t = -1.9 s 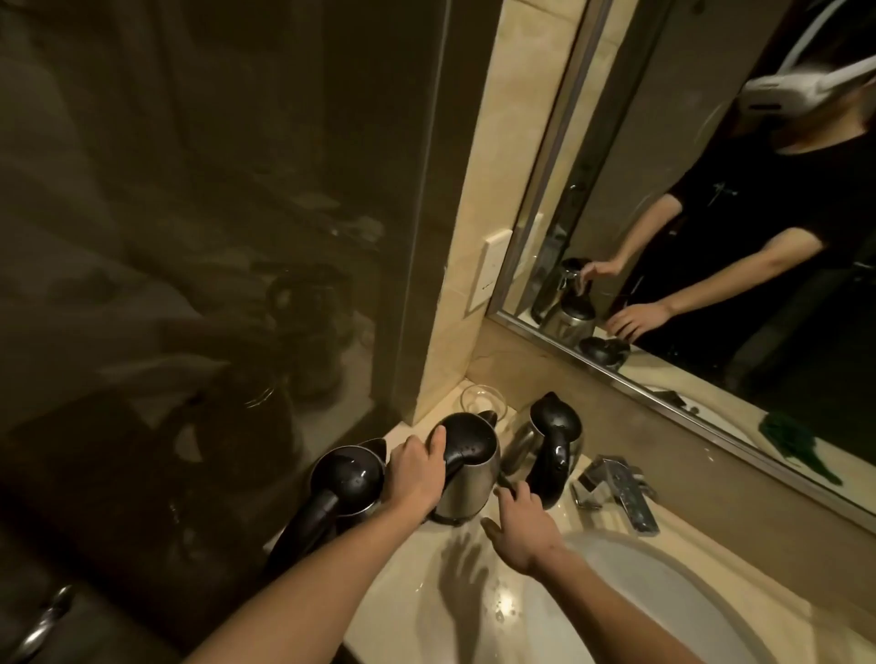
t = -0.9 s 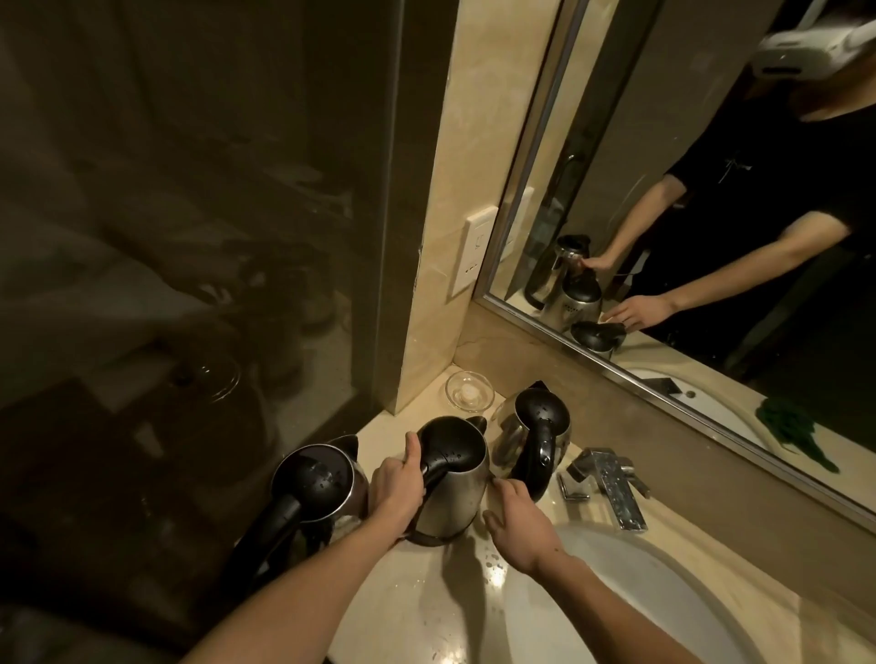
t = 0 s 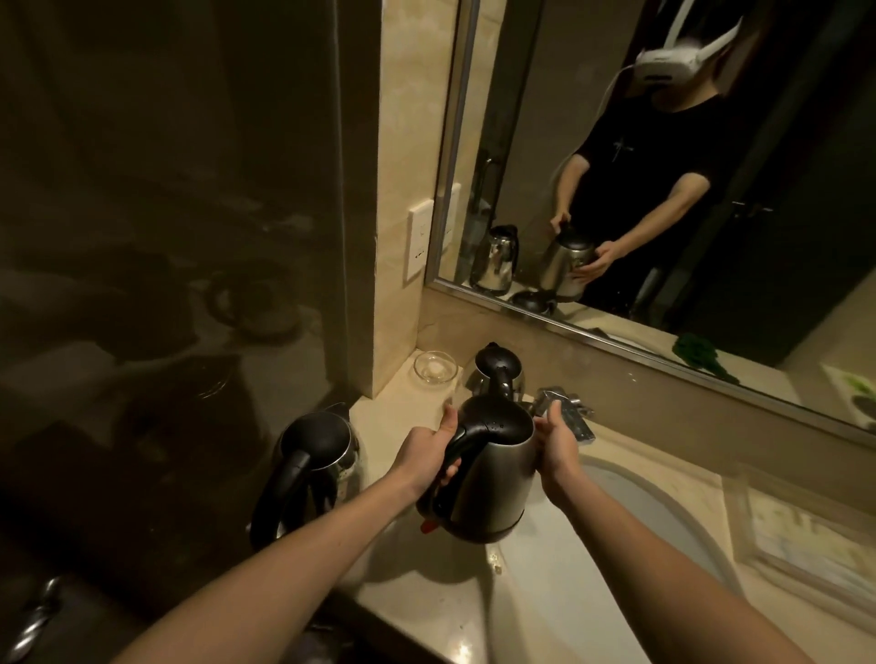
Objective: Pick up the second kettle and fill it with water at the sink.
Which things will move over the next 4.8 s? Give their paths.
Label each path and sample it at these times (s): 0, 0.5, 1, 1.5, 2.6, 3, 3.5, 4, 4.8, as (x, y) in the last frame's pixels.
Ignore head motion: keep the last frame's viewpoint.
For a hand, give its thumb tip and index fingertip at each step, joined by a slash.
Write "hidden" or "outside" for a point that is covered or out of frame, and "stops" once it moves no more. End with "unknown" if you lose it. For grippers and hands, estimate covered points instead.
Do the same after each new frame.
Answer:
brushed steel kettle with black lid: (489, 470) (525, 478) (545, 487) (570, 515) (586, 492) (578, 487) stops
left hand: (452, 406)/(462, 459) (492, 425)/(496, 476) (502, 422)/(516, 480) (522, 446)/(530, 498) (528, 448)/(558, 486) (523, 442)/(548, 482) (522, 436)/(545, 475) (524, 438)/(553, 476) (525, 436)/(552, 478)
right hand: (550, 403)/(517, 422) (590, 406)/(556, 422) (599, 413)/(569, 429) (617, 428)/(594, 449) (596, 410)/(575, 416) (590, 411)/(575, 410) (608, 391)/(575, 403) (594, 405)/(572, 412) (597, 409)/(572, 417)

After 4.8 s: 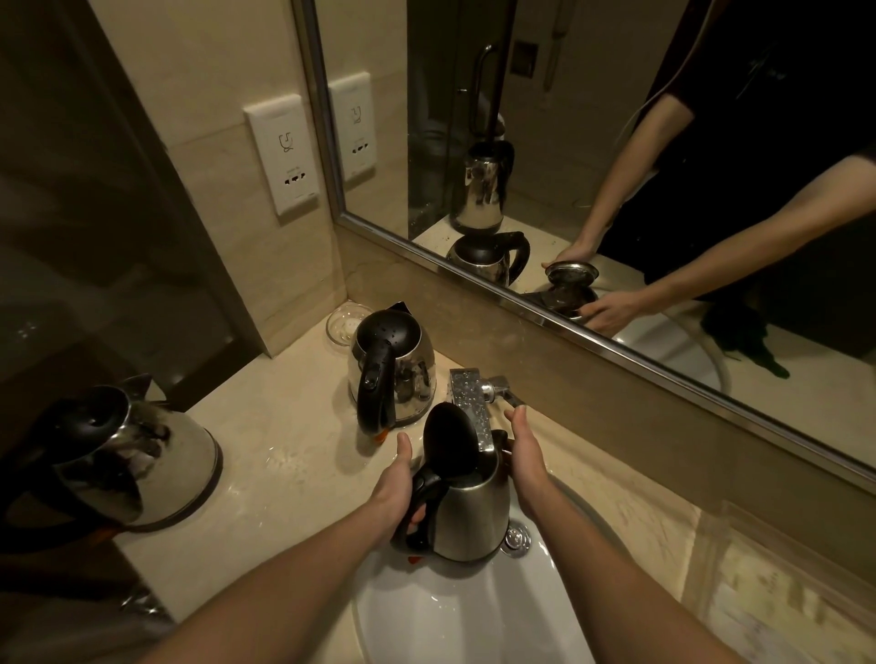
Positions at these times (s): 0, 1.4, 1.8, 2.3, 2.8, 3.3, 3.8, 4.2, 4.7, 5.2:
right hand: (520, 407)/(497, 409) (518, 409)/(494, 421) (516, 409)/(489, 420) (519, 414)/(493, 431) stops

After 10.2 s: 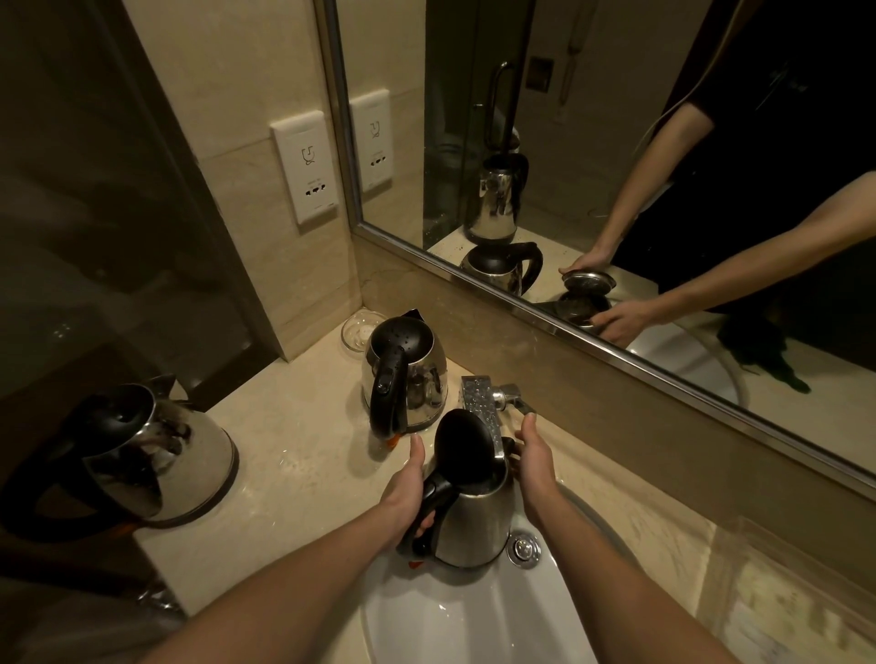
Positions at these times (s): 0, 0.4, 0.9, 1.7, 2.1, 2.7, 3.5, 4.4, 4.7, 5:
right hand: (526, 410)/(505, 428) (527, 412)/(507, 428) (526, 412)/(502, 429) (528, 411)/(506, 429) (530, 411)/(510, 429) (532, 414)/(516, 426) (535, 409)/(525, 412) (533, 411)/(529, 411) stops

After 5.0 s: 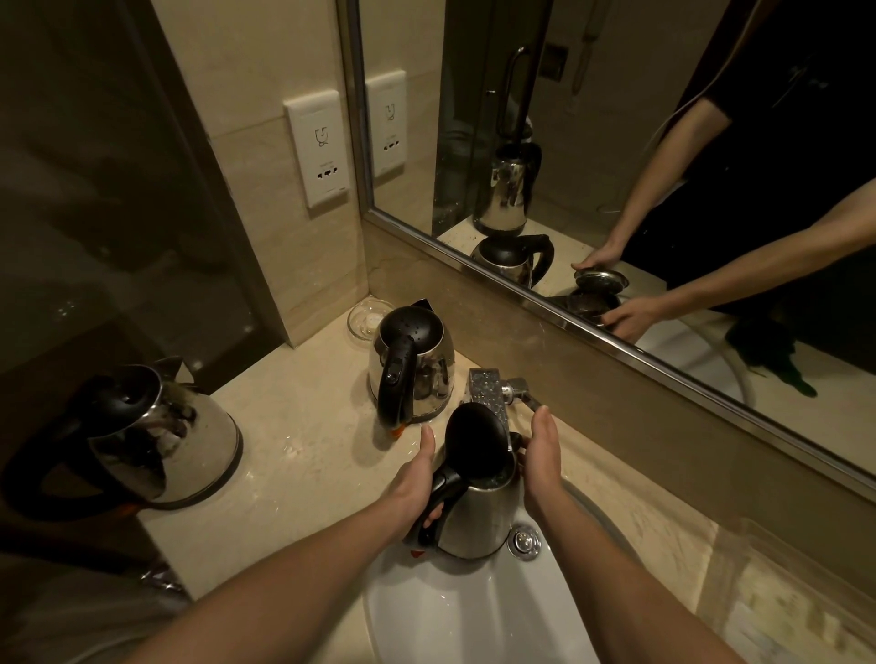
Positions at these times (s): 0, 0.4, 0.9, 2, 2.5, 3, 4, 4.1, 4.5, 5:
brushed steel kettle with black lid: (475, 498) (472, 500) (472, 507) (460, 539) (402, 518) (305, 499) (295, 406) (296, 398) (299, 382) (301, 380)
left hand: (432, 425)/(454, 494) (429, 427)/(450, 494) (431, 434)/(450, 503) (397, 471)/(422, 521) (308, 464)/(354, 509) (184, 453)/(253, 514) (198, 368)/(245, 398) (188, 355)/(254, 396) (203, 341)/(259, 389) (218, 344)/(270, 397)
right hand: (542, 408)/(541, 407) (539, 409)/(535, 408) (527, 404)/(526, 412) (495, 470)/(507, 464) (438, 447)/(446, 429) (327, 424)/(332, 403) (297, 313)/(296, 322) (302, 307)/(303, 317) (311, 300)/(311, 310) (308, 300)/(319, 307)

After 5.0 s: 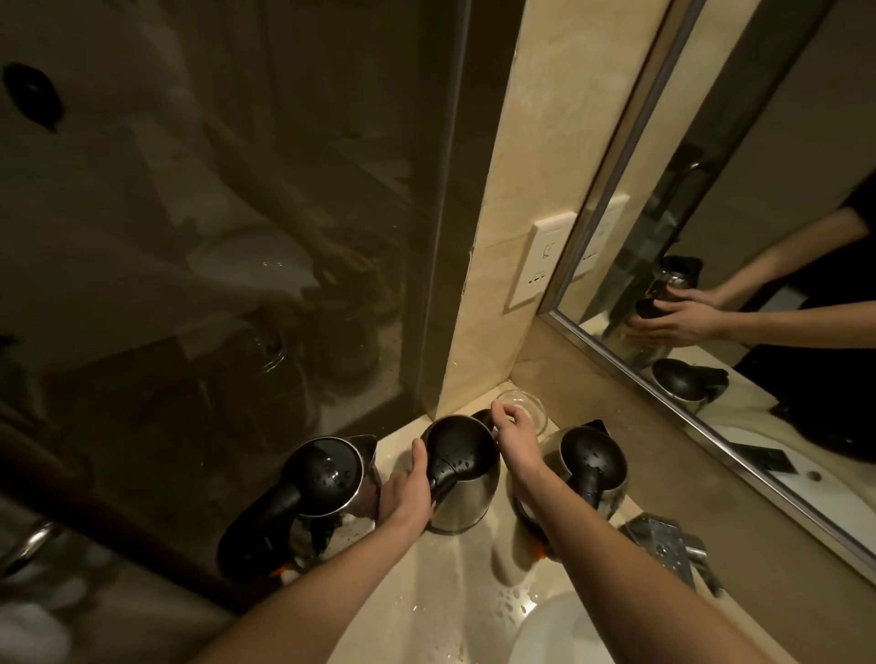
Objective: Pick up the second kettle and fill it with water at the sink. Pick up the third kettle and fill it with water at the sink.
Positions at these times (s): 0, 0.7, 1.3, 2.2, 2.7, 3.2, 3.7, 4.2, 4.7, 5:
polished steel kettle with black lid: (582, 481) (582, 481) (576, 479) (572, 510) (593, 599) outside outside outside outside outside
left hand: (412, 432)/(426, 483) (540, 474)/(521, 492) (558, 463)/(564, 499) (541, 456)/(549, 510) (575, 543)/(576, 594) (632, 635)/outside (605, 602)/outside (603, 610)/outside (603, 582)/(606, 656) (599, 580)/(609, 650)
right hand: (493, 402)/(493, 405) (627, 486)/(638, 476) (629, 434)/(616, 438) (637, 435)/(606, 446) (699, 519)/(659, 516) (784, 616)/(734, 602) (773, 644)/(730, 634) (740, 628)/(693, 610) (729, 590)/(695, 568) (730, 585)/(695, 567)

